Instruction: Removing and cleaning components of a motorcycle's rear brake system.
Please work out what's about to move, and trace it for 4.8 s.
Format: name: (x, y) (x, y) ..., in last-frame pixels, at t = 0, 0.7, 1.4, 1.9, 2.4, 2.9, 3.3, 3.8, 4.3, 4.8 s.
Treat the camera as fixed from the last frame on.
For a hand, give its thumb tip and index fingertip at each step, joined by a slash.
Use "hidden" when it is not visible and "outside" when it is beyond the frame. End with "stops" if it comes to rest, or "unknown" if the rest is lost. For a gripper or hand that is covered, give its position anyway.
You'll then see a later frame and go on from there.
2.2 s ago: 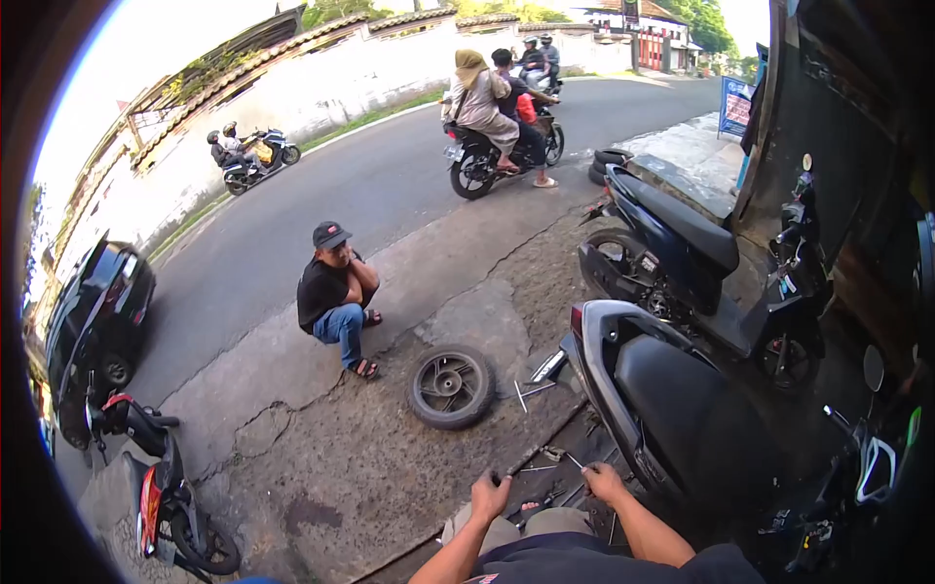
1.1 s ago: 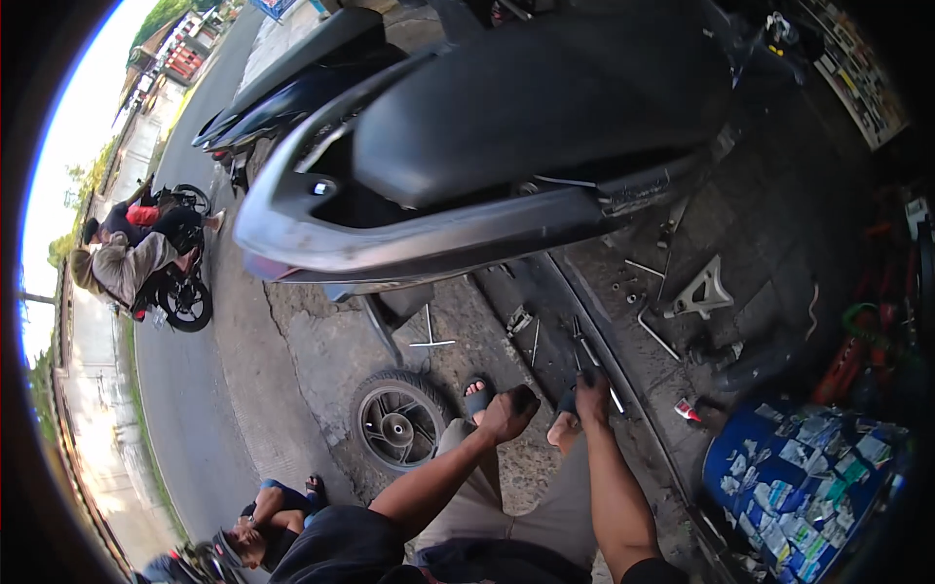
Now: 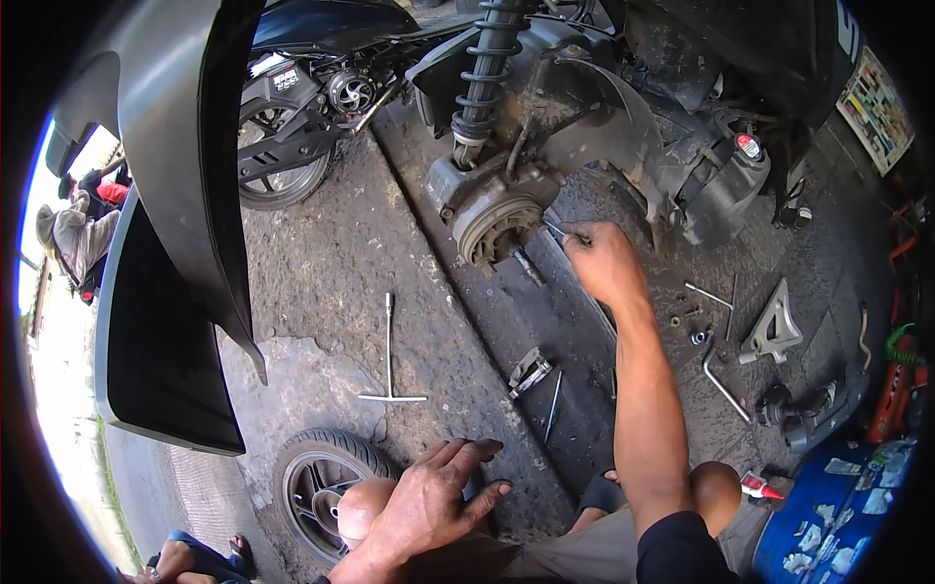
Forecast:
small screwdriver with yellow and black handle: (565, 235) (567, 219) (565, 231) (567, 227) (564, 235) (550, 255) (553, 249) (563, 243) (582, 253) (553, 224)
left hand: (503, 487)/(491, 451) (503, 498)/(494, 463) (518, 509)/(507, 470) (515, 505)/(508, 470) (528, 490)/(518, 453) (535, 487)/(522, 446) (532, 497)/(519, 456) (530, 501)/(519, 459) (522, 504)/(511, 466) (520, 515)/(503, 470)
right hand: (570, 236)/(569, 226) (571, 222)/(572, 218) (570, 234)/(567, 225) (572, 231)/(567, 221) (569, 239)/(564, 231) (552, 252)/(548, 243) (559, 251)/(556, 248) (565, 250)/(554, 255) (577, 260)/(575, 262) (533, 229)/(543, 222)

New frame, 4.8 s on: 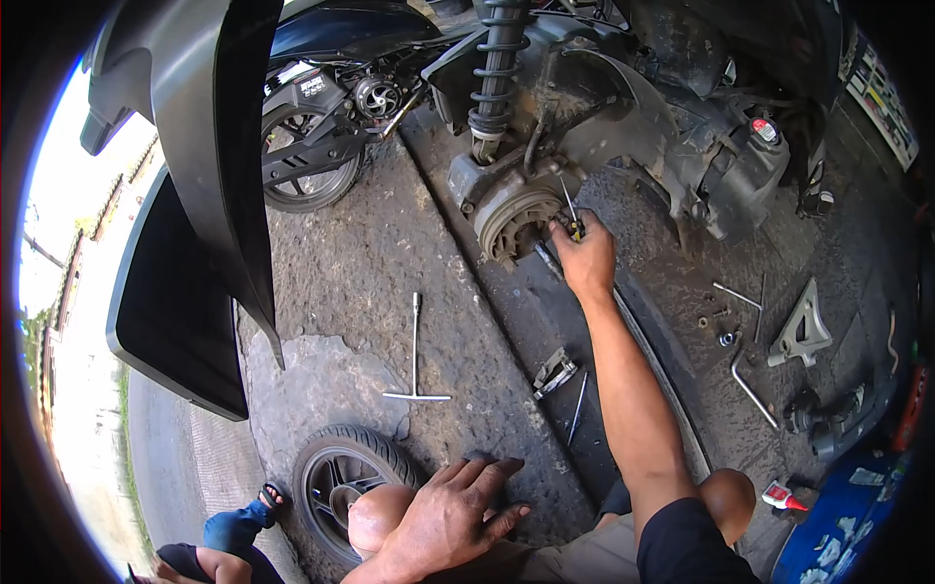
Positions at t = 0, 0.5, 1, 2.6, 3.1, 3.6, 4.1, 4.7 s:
small screwdriver with yellow and black handle: (574, 219) (586, 220) (578, 218) (575, 212) (582, 222) (577, 216) (589, 214) (601, 212)
left hand: (528, 513)/(515, 465) (528, 533)/(522, 481) (513, 543)/(504, 493) (510, 550)/(507, 501) (510, 554)/(505, 504) (510, 553)/(503, 502) (518, 541)/(509, 489) (511, 539)/(509, 493)
right hand: (554, 224)/(565, 217) (596, 226)/(591, 212) (588, 221)/(586, 210) (571, 209)/(568, 221) (558, 230)/(561, 225) (560, 225)/(559, 228) (589, 204)/(596, 216) (590, 223)/(590, 223)

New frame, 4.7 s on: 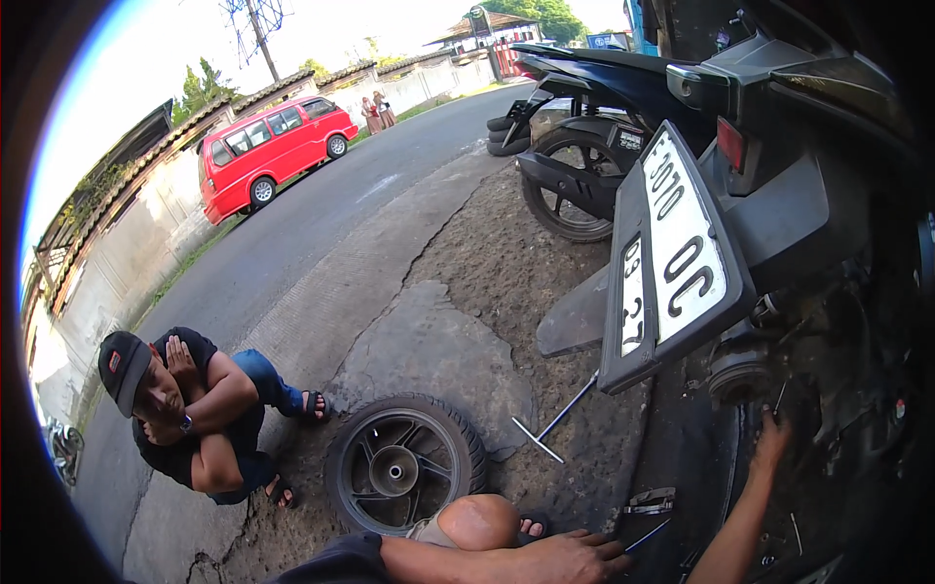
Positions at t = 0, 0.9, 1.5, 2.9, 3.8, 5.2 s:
small screwdriver with yellow and black handle: (776, 406) (782, 424) (778, 401) (732, 477) (776, 393) (777, 407)
left hand: outside/(618, 559) outside/(619, 565) outside/(619, 565) outside/(611, 572) outside/(613, 573) outside/(614, 582)
right hand: (765, 410)/(763, 409) (769, 418)/(767, 416) (767, 401)/(769, 400) (724, 486)/(724, 488) (776, 390)/(766, 402) (780, 416)/(774, 400)

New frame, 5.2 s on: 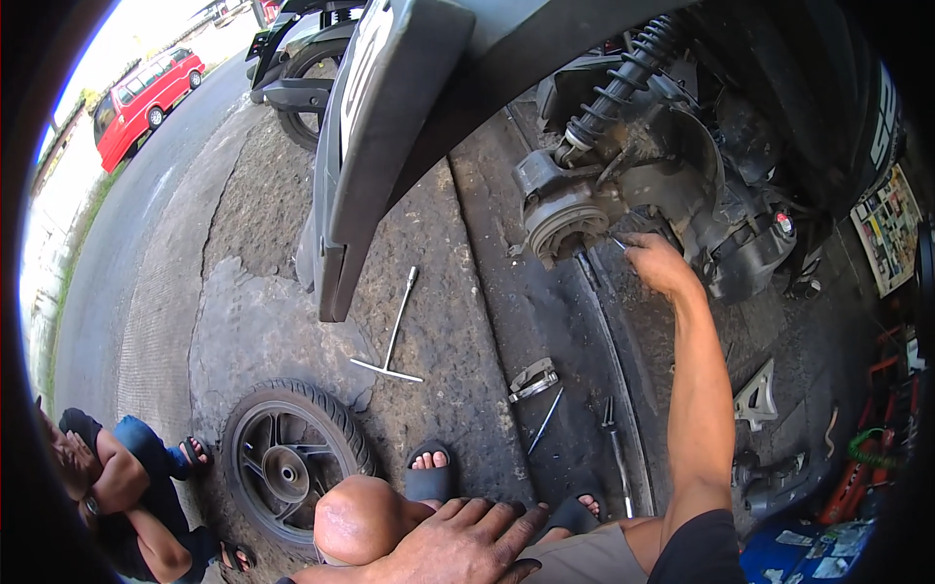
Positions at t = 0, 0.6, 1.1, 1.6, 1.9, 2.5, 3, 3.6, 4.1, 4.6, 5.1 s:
right hand: (633, 255)/(618, 241) (634, 249)/(618, 234) (630, 252)/(617, 239) (615, 248)/(609, 253) (628, 245)/(624, 237) (625, 251)/(614, 235) (626, 252)/(610, 238) (624, 254)/(609, 249) (620, 245)/(615, 250) (628, 254)/(612, 240) (623, 254)/(616, 245)

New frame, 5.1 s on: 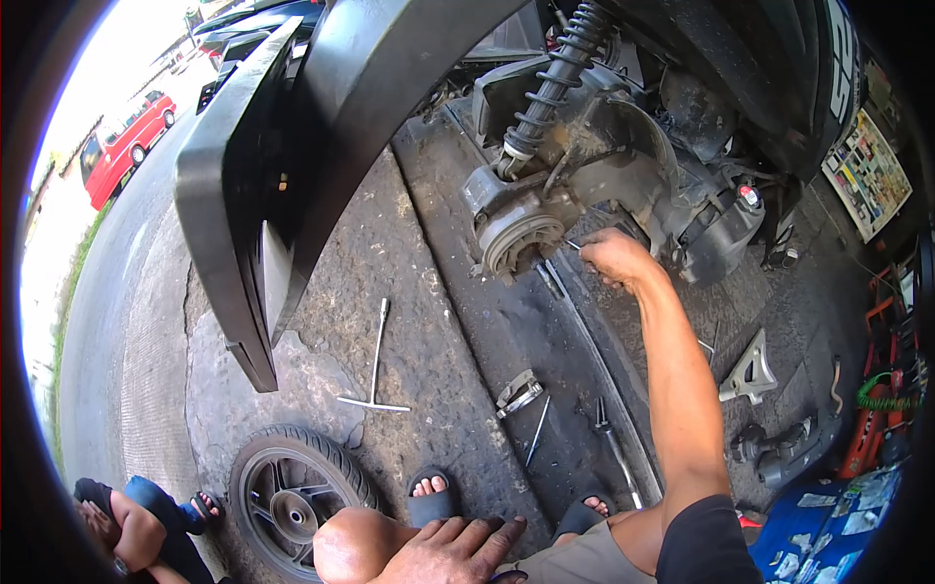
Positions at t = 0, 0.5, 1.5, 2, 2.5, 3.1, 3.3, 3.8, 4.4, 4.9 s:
small screwdriver with yellow and black handle: (580, 248) (579, 246) (562, 266) (586, 256) (603, 236) (602, 247) (596, 247) (586, 250) stops
left hand: (508, 579)/(513, 524) (506, 577)/(506, 520) (504, 579)/(501, 520) (508, 539)/(503, 497) (558, 256)/(579, 255) (552, 238)/(568, 234) (554, 244)/(569, 231) (553, 244)/(571, 231) (556, 241)/(576, 228) (554, 242)/(578, 239)
right hand: (585, 257)/(577, 248) (588, 254)/(585, 262) (565, 260)/(559, 276) (586, 260)/(585, 266) (607, 243)/(601, 234) (611, 255)/(607, 246) (604, 253)/(597, 239) (596, 254)/(587, 240) (590, 246)/(585, 236) (583, 252)/(579, 234)

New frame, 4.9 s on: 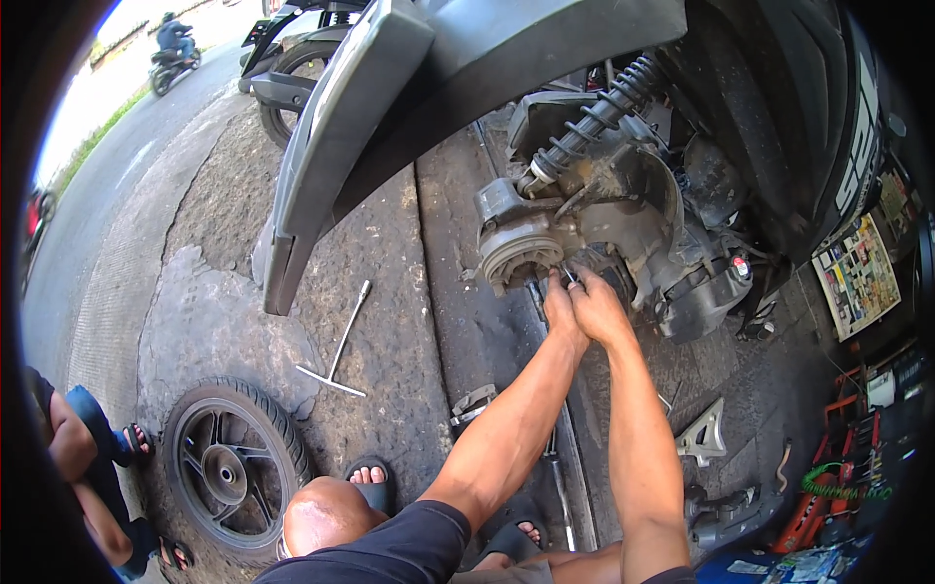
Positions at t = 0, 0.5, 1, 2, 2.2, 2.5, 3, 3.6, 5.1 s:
small screwdriver with yellow and black handle: (574, 280) (573, 283) (563, 294) (568, 312) (568, 314) (569, 308) (566, 285) (576, 274) (587, 281)
left hand: (549, 267)/(572, 270) (555, 288)/(588, 288) (544, 333)/(577, 331) (531, 342)/(557, 353) (530, 345)/(558, 355) (532, 348)/(558, 360) (527, 351)/(553, 361) (516, 351)/(541, 363) (517, 355)/(541, 367)
right hand: (576, 282)/(574, 266) (573, 289)/(570, 265) (560, 295)/(565, 271) (562, 295)/(562, 276) (563, 296)/(559, 281) (564, 294)/(560, 283) (563, 286)/(561, 278) (572, 266)/(570, 297) (575, 273)/(574, 279)

